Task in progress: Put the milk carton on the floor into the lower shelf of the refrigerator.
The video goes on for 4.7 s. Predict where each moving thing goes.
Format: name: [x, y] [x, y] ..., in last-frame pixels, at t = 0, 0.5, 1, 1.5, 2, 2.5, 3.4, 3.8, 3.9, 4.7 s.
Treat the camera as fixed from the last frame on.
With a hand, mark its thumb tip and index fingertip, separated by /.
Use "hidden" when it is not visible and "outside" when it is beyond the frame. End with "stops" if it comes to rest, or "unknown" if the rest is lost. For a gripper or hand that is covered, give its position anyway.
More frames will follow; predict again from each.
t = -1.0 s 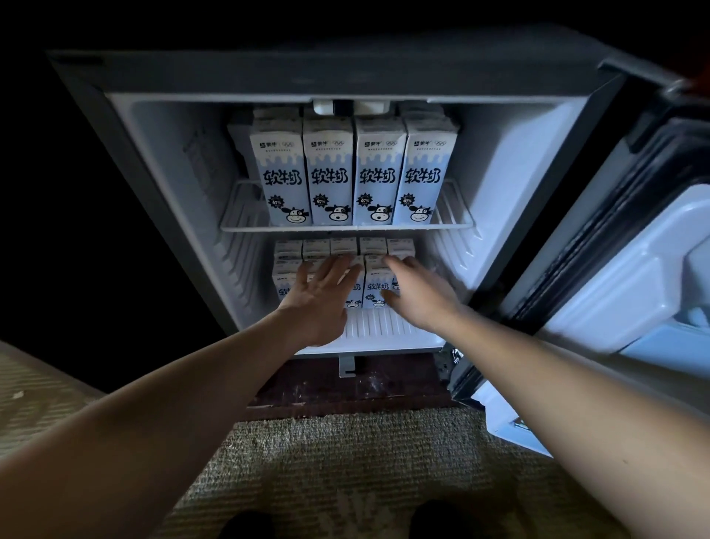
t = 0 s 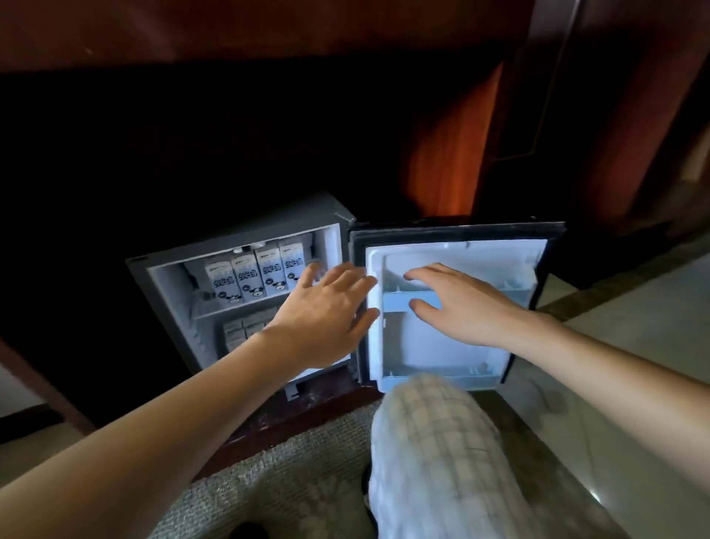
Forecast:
small blue and white milk carton: hidden [524, 530] [524, 530] [508, 528] [519, 512] [526, 380] [318, 307] [313, 325] [317, 321] [313, 319]
left hand: [379, 305]/[376, 269] [564, 372]/[562, 328] [515, 495]/[518, 447] [506, 530]/[498, 481] [503, 514]/[498, 486] [506, 406]/[494, 377] [323, 323]/[308, 313] [295, 341]/[295, 323] [298, 338]/[298, 320] [298, 340]/[304, 335]
right hand: [412, 297]/[405, 270] [581, 369]/[572, 342] [547, 484]/[541, 455] outside/[505, 510] [517, 517]/[516, 503] [528, 382]/[525, 363] [324, 303]/[320, 287] [319, 319]/[317, 312] [326, 314]/[320, 309] [324, 314]/[315, 306]

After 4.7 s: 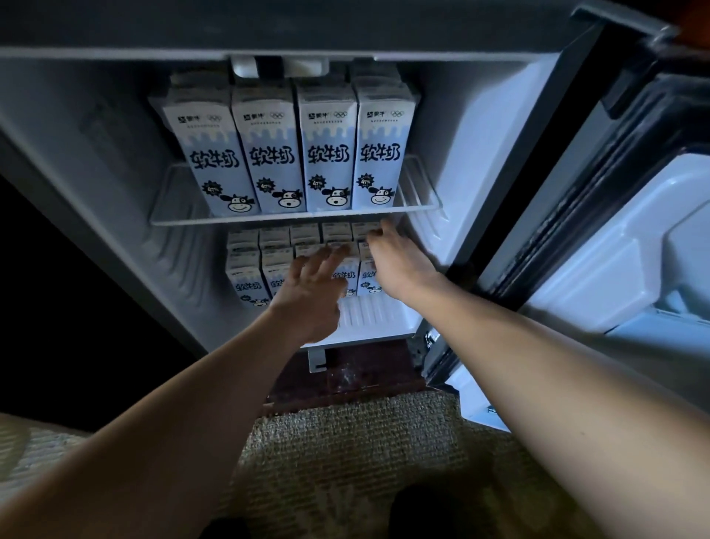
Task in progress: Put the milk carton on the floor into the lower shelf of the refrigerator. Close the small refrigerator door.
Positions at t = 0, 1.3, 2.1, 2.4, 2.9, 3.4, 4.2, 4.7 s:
mini refrigerator door: [621, 278] [621, 278] [621, 278] [621, 278] [621, 278] [625, 360] [559, 488] [379, 452]
left hand: [339, 300]/[350, 289] [316, 312]/[342, 253] [644, 446]/[652, 272] outside outside outside unknown
right hand: [391, 264]/[376, 244] [363, 302]/[361, 253] outside/[708, 290] outside outside outside unknown

